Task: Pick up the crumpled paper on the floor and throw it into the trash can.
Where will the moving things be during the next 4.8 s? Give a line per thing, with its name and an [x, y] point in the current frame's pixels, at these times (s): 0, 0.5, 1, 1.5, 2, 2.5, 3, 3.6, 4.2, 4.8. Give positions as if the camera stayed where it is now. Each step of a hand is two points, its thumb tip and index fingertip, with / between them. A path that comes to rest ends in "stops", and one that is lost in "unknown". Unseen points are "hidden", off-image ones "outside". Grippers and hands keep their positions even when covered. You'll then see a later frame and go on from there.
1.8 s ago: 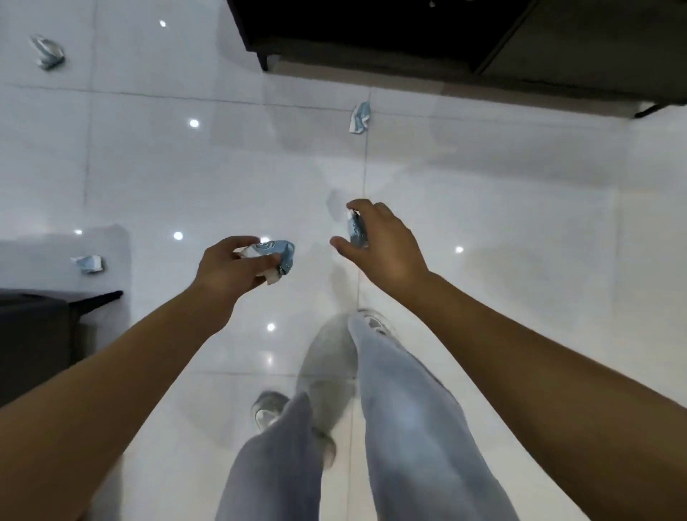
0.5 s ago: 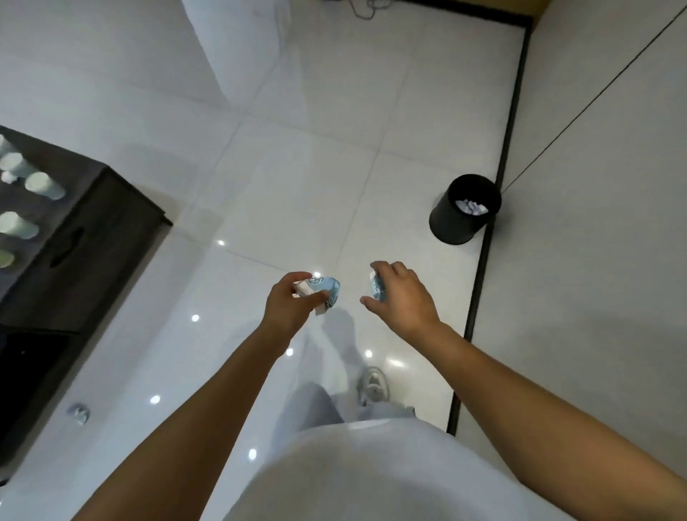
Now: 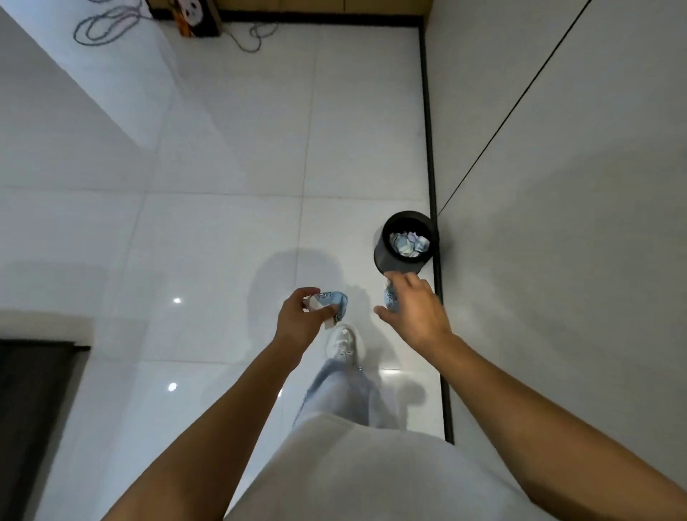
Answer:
crumpled blue and white paper cup: [328, 305] [370, 202] [390, 209] [421, 207] hidden hidden hidden hidden hidden hidden
crumpled blue and white paper cup: [391, 298] [429, 204] [415, 202] hidden hidden hidden hidden hidden hidden hidden
left hand: [338, 308]/[321, 293] [376, 199]/[364, 193] [396, 209]/[386, 204] [425, 210]/[417, 203] [376, 197]/[370, 191] [229, 391]/[215, 378] outside outside outside outside
right hand: [376, 305]/[386, 274] [419, 211]/[430, 191] [416, 213]/[425, 202] [436, 202]/[440, 192] [396, 190]/[388, 176] [234, 361]/[205, 350] outside outside outside outside

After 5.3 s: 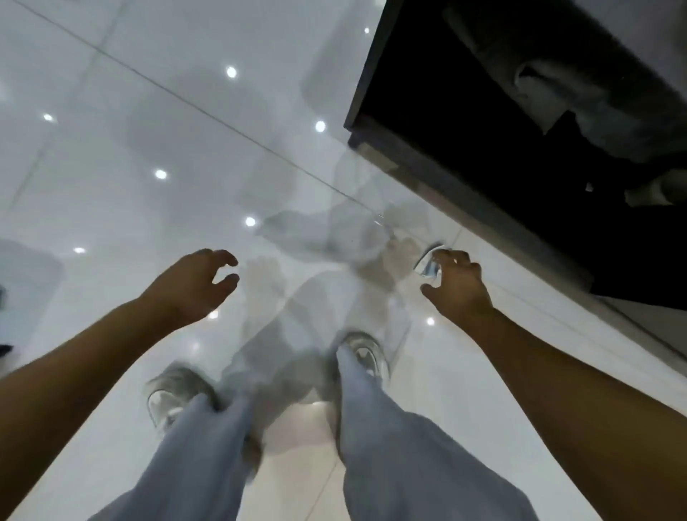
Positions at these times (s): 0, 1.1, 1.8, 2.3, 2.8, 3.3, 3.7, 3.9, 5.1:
crumpled blue and white paper cup: [430, 260] [201, 207] [23, 345] [58, 374] [60, 325] outside hidden hidden hidden
crumpled blue and white paper cup: outside outside outside [11, 292] [44, 292] outside hidden hidden hidden
left hand: [236, 274]/[236, 261] [183, 211]/[181, 191] [4, 334]/outside [36, 369]/[14, 370] [48, 317]/[25, 318] outside unknown
right hand: [423, 287]/[435, 258] [189, 231]/[141, 173] [24, 297]/outside outside [49, 285]/[17, 284] outside unknown

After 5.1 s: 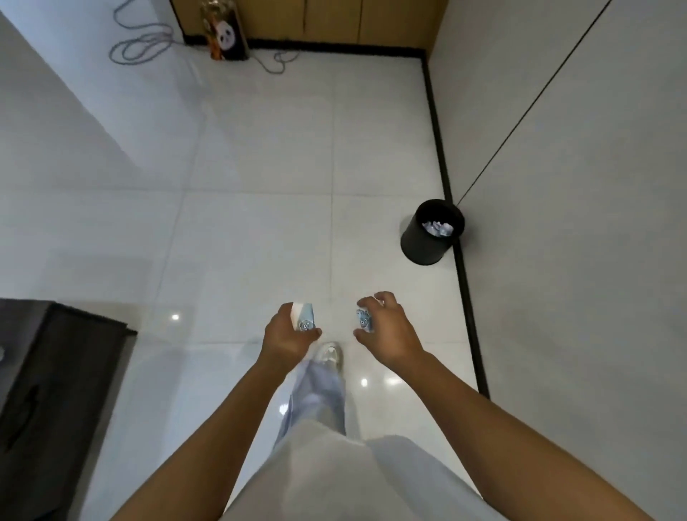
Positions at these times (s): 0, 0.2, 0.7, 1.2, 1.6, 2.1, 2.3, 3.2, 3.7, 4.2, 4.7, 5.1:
crumpled blue and white paper cup: [304, 317] [344, 243] [421, 150] [438, 143] [441, 169] hidden hidden hidden hidden hidden hidden hidden
crumpled blue and white paper cup: [365, 319] [401, 261] [473, 186] [481, 168] hidden hidden hidden hidden hidden hidden hidden hidden
left hand: [321, 327]/[302, 308] [358, 253]/[342, 238] [432, 157]/[418, 153] [449, 147]/[437, 143] [451, 172]/[439, 168] [461, 180]/[448, 179] [455, 162]/[447, 158] [372, 223]/[347, 227] outside outside outside unknown
right hand: [357, 330]/[359, 303] [394, 267]/[398, 247] [469, 184]/[474, 173] [476, 165]/[482, 158] [469, 175]/[477, 172] [482, 171]/[488, 170] [475, 156]/[478, 152] [375, 201]/[349, 198] outside outside outside unknown

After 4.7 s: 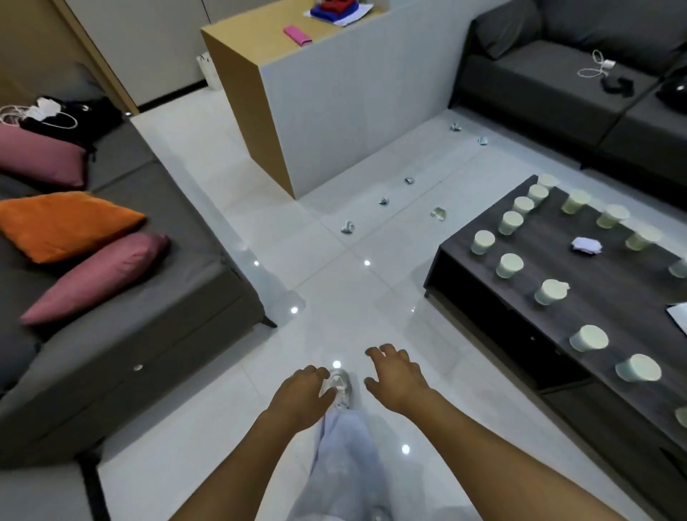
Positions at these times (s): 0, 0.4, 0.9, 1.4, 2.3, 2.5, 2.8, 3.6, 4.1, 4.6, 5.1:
flattened blue and white paper cup: [348, 228] [348, 228] [348, 228] [348, 228] [348, 228] [348, 228] [348, 223] [361, 192] [361, 186] [369, 137] [386, 86]
small crumpled blue and white paper cup: [384, 201] [384, 201] [384, 201] [384, 201] [384, 201] [384, 201] [384, 201] [384, 201] [379, 205] [388, 155] [391, 102]
left hand: [336, 385]/[329, 370] [325, 238]/[321, 237] [330, 159]/[327, 162] [326, 124]/[325, 128] [338, 188]/[338, 190] [340, 199]/[340, 200] [350, 204]/[349, 205] [363, 191]/[364, 191] [362, 186]/[364, 185] [370, 136]/[372, 135] [384, 84]/[390, 81]
right hand: [365, 375]/[368, 350] [356, 232]/[361, 220] [360, 160]/[364, 157] [355, 134]/[362, 134] [352, 209]/[355, 205] [348, 225]/[348, 218] [347, 225]/[349, 218] [381, 202]/[386, 193] [380, 204]/[381, 201] [386, 150]/[392, 147] [388, 93]/[403, 92]

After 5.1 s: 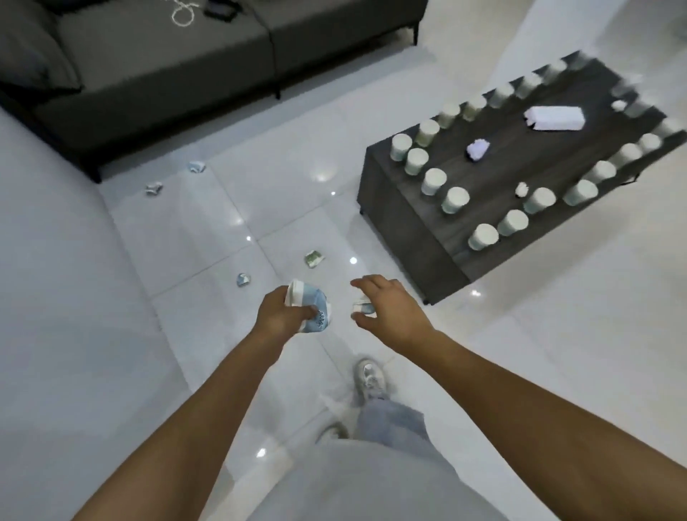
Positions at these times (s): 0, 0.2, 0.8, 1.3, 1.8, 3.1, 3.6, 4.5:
flattened blue and white paper cup: [309, 307] [391, 327] outside outside outside outside outside hidden
small crumpled blue and white paper cup: [365, 308] [449, 344] outside outside hidden outside outside hidden
left hand: [317, 311]/[311, 297] [402, 335]/[394, 313] outside outside outside outside outside outside
right hand: [353, 310]/[351, 277] [436, 343]/[443, 306] outside outside outside outside outside outside

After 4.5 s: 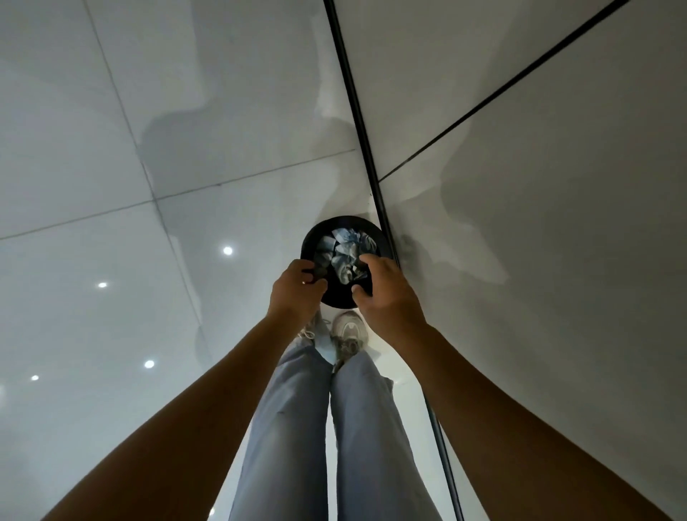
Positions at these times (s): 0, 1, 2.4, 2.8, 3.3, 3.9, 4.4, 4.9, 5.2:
left hand: [324, 277]/[312, 261] outside outside outside outside outside outside outside outside
right hand: [355, 281]/[361, 251] outside outside outside outside outside outside outside outside

